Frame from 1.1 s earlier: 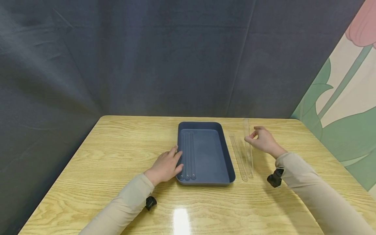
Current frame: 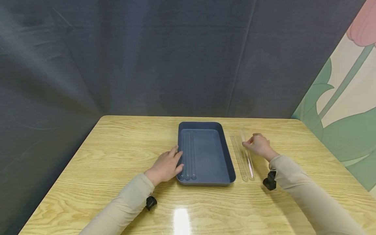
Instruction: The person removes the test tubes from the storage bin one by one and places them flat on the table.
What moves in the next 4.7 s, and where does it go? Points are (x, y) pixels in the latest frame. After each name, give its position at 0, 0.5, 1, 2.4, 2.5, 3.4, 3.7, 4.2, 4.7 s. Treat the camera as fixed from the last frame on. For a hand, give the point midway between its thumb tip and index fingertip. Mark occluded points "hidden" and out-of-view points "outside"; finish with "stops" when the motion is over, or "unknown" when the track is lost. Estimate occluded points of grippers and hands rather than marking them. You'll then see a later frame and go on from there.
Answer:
clear glass test tube: (247, 155) (246, 156) (245, 157) (243, 146) stops
right hand: (250, 146) (249, 148) (248, 149) (243, 139) (243, 139) (221, 137) (214, 138) (207, 140) (203, 142)

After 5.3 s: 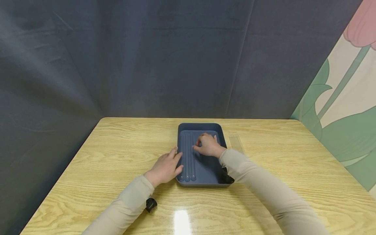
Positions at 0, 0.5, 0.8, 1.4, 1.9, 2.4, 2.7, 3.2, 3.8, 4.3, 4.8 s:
clear glass test tube: (193, 156) (193, 156) (193, 156) (194, 155) (193, 152) (193, 147) (193, 144) (194, 143) (195, 141) (196, 141) hidden
right hand: (199, 148) (197, 152) (198, 153) (198, 153) (199, 148) (198, 143) (197, 141) (198, 138) (200, 137) (201, 137) unknown

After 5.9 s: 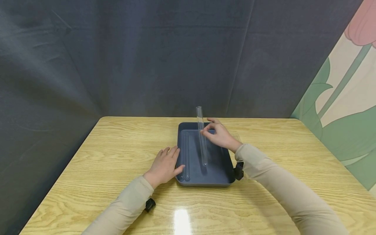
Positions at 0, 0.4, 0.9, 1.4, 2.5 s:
clear glass test tube: (202, 136) (205, 136) (207, 135) (211, 135) (219, 136)
right hand: (207, 134) (210, 134) (213, 133) (216, 133) (224, 133)

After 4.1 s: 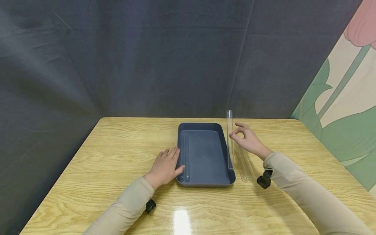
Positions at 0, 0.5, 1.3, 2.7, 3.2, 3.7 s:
clear glass test tube: (230, 140) (234, 141) (242, 144) (251, 148) (254, 150) (253, 153)
right hand: (237, 137) (240, 137) (248, 139) (255, 143) (257, 144) (256, 147)

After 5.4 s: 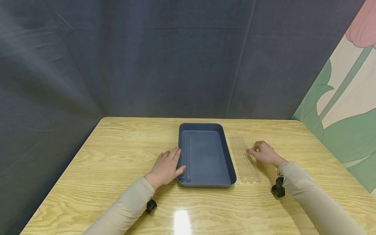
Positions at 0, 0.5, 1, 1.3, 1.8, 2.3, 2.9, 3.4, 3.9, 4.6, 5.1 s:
clear glass test tube: (251, 159) (248, 150) stops
right hand: (254, 152) (252, 143) (243, 138) (237, 139) (224, 139) (213, 141) (204, 144) (200, 146) (196, 150) (193, 155) (194, 154)

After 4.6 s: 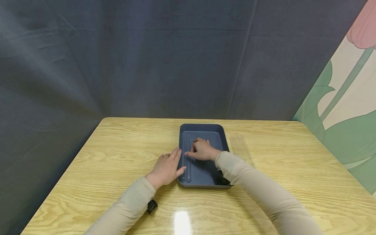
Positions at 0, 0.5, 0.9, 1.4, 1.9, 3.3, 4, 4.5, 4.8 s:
clear glass test tube: (189, 158) (189, 158) (189, 158) (190, 156) (191, 154) (195, 151) (199, 150) (202, 152) (205, 150)
right hand: (193, 156) (194, 155) (194, 154) (194, 153) (195, 151) (200, 149) (204, 148) (207, 149) (210, 149)

